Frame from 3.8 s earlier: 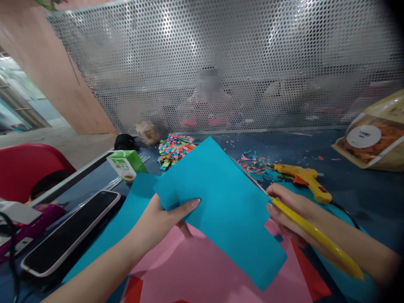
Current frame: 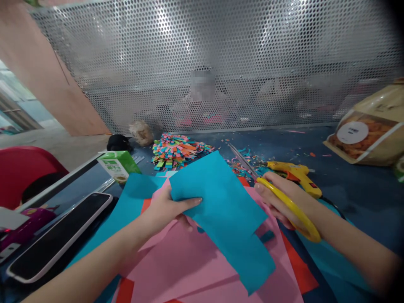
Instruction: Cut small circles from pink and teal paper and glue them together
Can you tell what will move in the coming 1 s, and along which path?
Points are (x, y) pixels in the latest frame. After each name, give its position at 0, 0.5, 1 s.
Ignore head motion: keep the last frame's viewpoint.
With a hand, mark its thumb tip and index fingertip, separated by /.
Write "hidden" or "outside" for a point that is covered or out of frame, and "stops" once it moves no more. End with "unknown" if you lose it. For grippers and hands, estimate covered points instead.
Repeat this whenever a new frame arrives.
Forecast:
teal paper sheet with cut edges: (224, 210) (238, 230) (238, 231)
yellow-handled scissors: (273, 189) (274, 199) (273, 198)
left hand: (208, 199)/(194, 182) (211, 217)/(202, 194) (212, 217)/(203, 195)
right hand: (249, 179)/(262, 190) (249, 195)/(265, 200) (252, 193)/(262, 200)

